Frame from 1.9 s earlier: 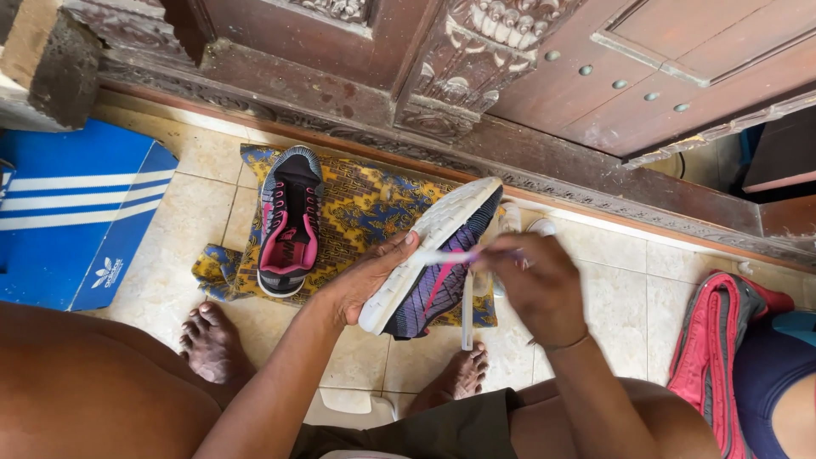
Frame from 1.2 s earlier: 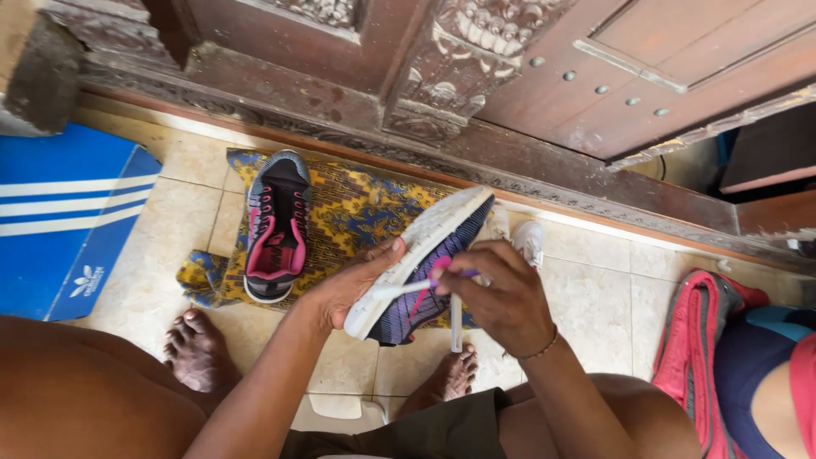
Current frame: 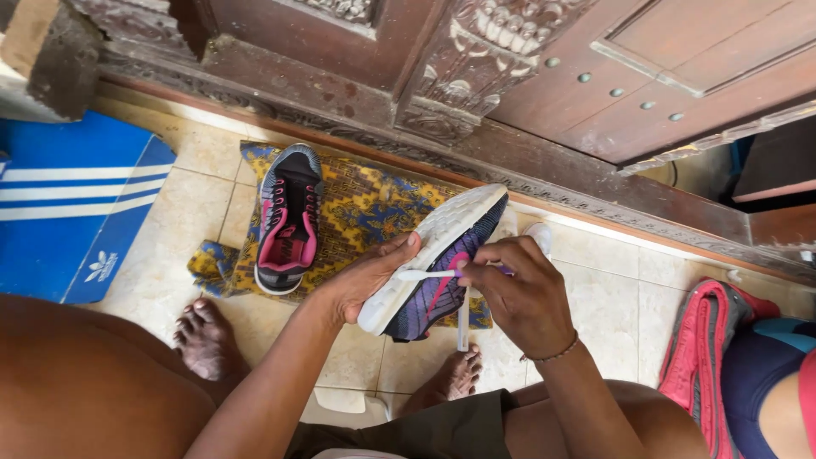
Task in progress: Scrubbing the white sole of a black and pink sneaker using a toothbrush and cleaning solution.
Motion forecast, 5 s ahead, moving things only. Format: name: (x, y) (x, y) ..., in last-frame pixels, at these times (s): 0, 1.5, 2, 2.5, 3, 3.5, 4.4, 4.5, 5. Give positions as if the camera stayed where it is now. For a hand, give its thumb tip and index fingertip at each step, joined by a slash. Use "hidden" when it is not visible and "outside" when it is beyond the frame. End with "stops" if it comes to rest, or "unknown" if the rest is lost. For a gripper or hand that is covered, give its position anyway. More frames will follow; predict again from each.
purple and white toothbrush: (456, 273) (527, 217) (548, 209) (494, 238) (476, 249) (518, 218) (531, 209) (500, 224) (444, 270)
left hand: (419, 237)/(442, 246) (421, 229)/(440, 243) (423, 235)/(444, 248) (422, 233)/(441, 246) (413, 224)/(433, 239) (419, 283)/(408, 235) (430, 282)/(412, 229) (426, 280)/(408, 230) (404, 218)/(434, 238)
right hand: (469, 271)/(464, 270) (528, 224)/(530, 223) (547, 213)/(550, 215) (500, 236)/(505, 237) (482, 251)/(483, 250) (514, 224)/(524, 232) (529, 213)/(539, 224) (504, 226)/(513, 236) (452, 267)/(446, 267)

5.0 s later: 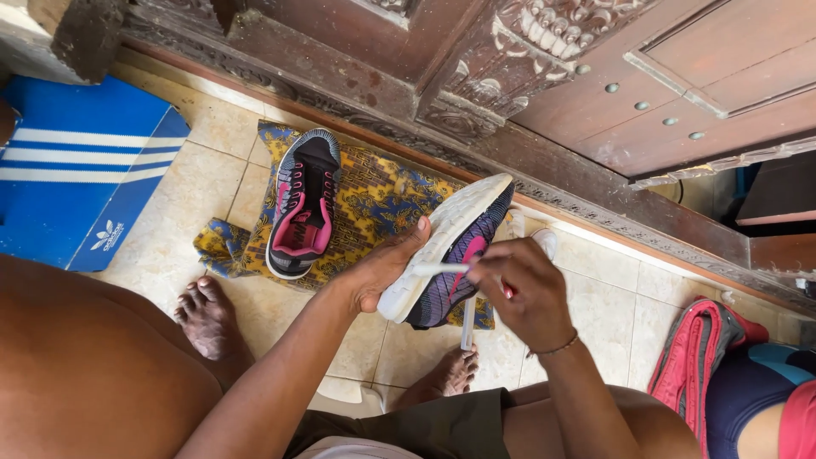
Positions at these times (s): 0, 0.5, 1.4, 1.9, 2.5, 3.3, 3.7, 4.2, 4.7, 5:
black and pink sneaker: (446, 254) (446, 253) (456, 259) (465, 265) (469, 273) (450, 276) (453, 277) (427, 285) (426, 287) (454, 291)
purple and white toothbrush: (469, 268) (446, 288) (478, 281) (535, 245) (599, 224) (599, 233) (575, 246) (587, 248) (584, 260) (586, 265)
left hand: (432, 212)/(456, 235) (445, 210)/(462, 240) (451, 223)/(468, 243) (458, 232)/(476, 249) (455, 245)/(485, 259) (429, 250)/(461, 263) (422, 243)/(466, 263) (379, 212)/(413, 231) (387, 207)/(431, 238) (404, 228)/(480, 291)
right hand: (477, 266)/(472, 265) (457, 286)/(450, 288) (484, 277)/(486, 280) (535, 249)/(538, 249) (592, 230)/(591, 228) (593, 237)/(596, 235) (571, 247)/(580, 245) (586, 250)/(592, 248) (587, 260)/(594, 254) (587, 263)/(597, 256)

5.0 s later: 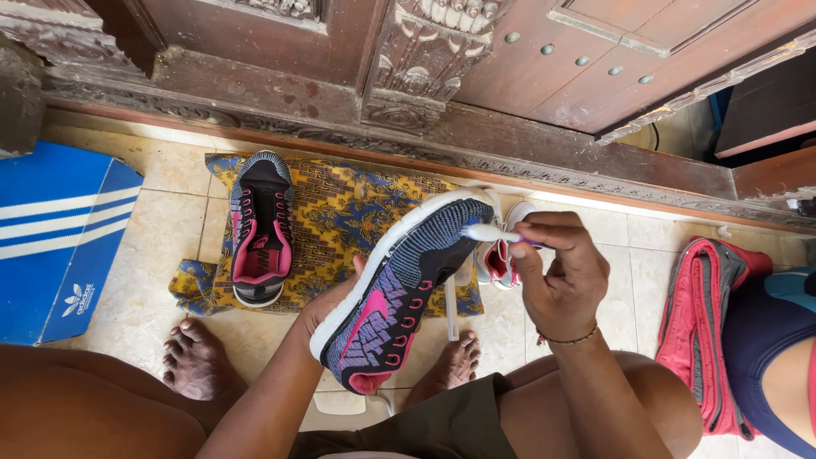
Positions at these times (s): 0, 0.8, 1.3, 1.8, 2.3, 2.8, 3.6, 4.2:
black and pink sneaker: (398, 289) (377, 273) (377, 268) (385, 275) (384, 267) (371, 208) (325, 258) (340, 257)
purple and white toothbrush: (519, 237) (508, 227) (464, 250) (475, 240) (470, 239) (586, 128) (452, 173) (480, 188)
left hand: (339, 236)/(421, 285) (344, 260)/(384, 312) (342, 244)/(386, 312) (330, 237)/(397, 312) (333, 264)/(410, 298) (351, 203)/(459, 208) (287, 227)/(409, 254) (298, 218)/(424, 261)
right hand: (519, 235)/(528, 226) (502, 233)/(507, 222) (471, 246)/(474, 234) (474, 243)/(476, 232) (464, 245)/(464, 234) (583, 158)/(594, 128) (448, 200)/(452, 181) (476, 206)/(482, 191)

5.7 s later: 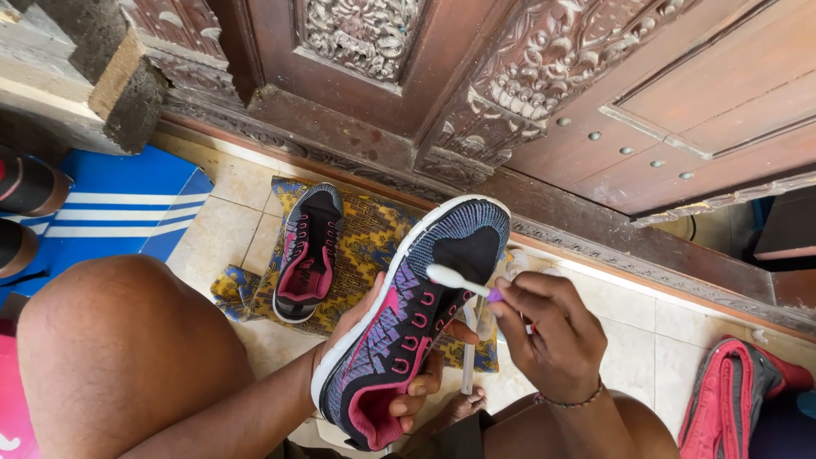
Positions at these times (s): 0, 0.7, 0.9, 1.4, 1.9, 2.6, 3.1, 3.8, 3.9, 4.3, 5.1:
black and pink sneaker: (408, 319) (419, 316) (415, 316) (406, 317) (404, 310) (399, 303) (411, 313) (410, 325) (407, 321) (410, 327) (408, 335)
purple and white toothbrush: (493, 295) (519, 284) (515, 290) (540, 267) (506, 303) (463, 346) (481, 337) (468, 367) (473, 349) (470, 363) (511, 308)
left hand: (384, 276)/(477, 340) (393, 273)/(486, 341) (388, 272)/(481, 338) (377, 270)/(476, 342) (381, 270)/(472, 336) (372, 260)/(456, 312) (382, 270)/(480, 307) (375, 285)/(449, 339) (373, 280)/(430, 382) (381, 283)/(441, 319) (380, 286)/(438, 380)
right hand: (499, 299)/(512, 283) (522, 290)/(536, 277) (521, 289)/(535, 276) (535, 274)/(552, 266) (511, 306)/(519, 288) (469, 346)/(475, 330) (483, 339)/(489, 323) (479, 362)/(478, 347) (478, 351)/(481, 335) (478, 361)/(482, 340) (519, 306)/(531, 293)

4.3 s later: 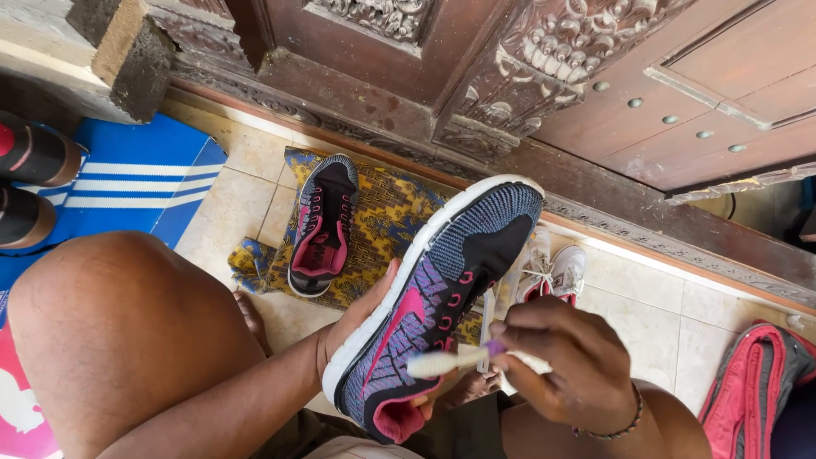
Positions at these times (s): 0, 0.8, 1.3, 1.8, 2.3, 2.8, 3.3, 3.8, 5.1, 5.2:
black and pink sneaker: (427, 306) (425, 315) (420, 313) (416, 310) (411, 305) (441, 325) (445, 293) (422, 275) (418, 285) (417, 284)
purple and white toothbrush: (492, 349) (538, 292) (588, 252) (534, 306) (573, 255) (570, 255) (529, 258) (470, 258) (492, 260) (480, 268)
left hand: (397, 261)/(460, 298) (396, 263)/(456, 363) (387, 258)/(503, 307) (386, 253)/(504, 319) (383, 259)/(501, 331) (419, 273)/(492, 320) (464, 294)/(462, 243) (438, 246)/(424, 235) (436, 250)/(426, 244) (432, 250)/(423, 245)
right hand: (501, 348)/(506, 326) (547, 289)/(561, 277) (581, 262)/(594, 256) (542, 303)/(554, 288) (573, 268)/(577, 260) (549, 261)/(545, 248) (511, 252)/(522, 241) (484, 268)/(476, 260) (509, 268)/(503, 270) (500, 272)/(494, 275)

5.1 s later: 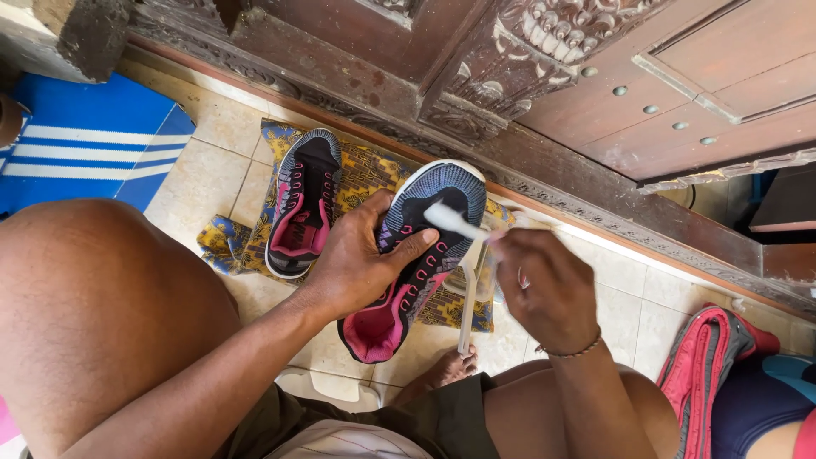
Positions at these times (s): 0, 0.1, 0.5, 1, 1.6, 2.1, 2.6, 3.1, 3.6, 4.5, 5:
black and pink sneaker: (412, 261) (411, 261) (411, 254) (407, 254) (408, 257) (406, 254) (407, 256) (410, 260) (409, 263) (379, 258) (378, 263)
purple and white toothbrush: (488, 237) (476, 245) (506, 234) (506, 248) (507, 255) (503, 249) (542, 247) (533, 219) (511, 234) (470, 262) (485, 268)
left hand: (432, 225)/(421, 219) (428, 226)/(418, 220) (427, 218)/(417, 211) (425, 213)/(421, 203) (424, 214)/(425, 201) (420, 217)/(421, 197) (421, 221)/(424, 197) (426, 225)/(425, 206) (426, 229)/(414, 217) (406, 266)/(406, 224) (406, 267)/(405, 228)
right hand: (505, 245)/(499, 247) (495, 249)/(489, 252) (511, 242)/(505, 243) (515, 252)/(509, 244) (512, 257)/(507, 244) (513, 254)/(508, 243) (540, 249)/(542, 235) (538, 241)/(539, 230) (526, 241)/(528, 230) (487, 264)/(483, 261) (494, 264)/(497, 271)

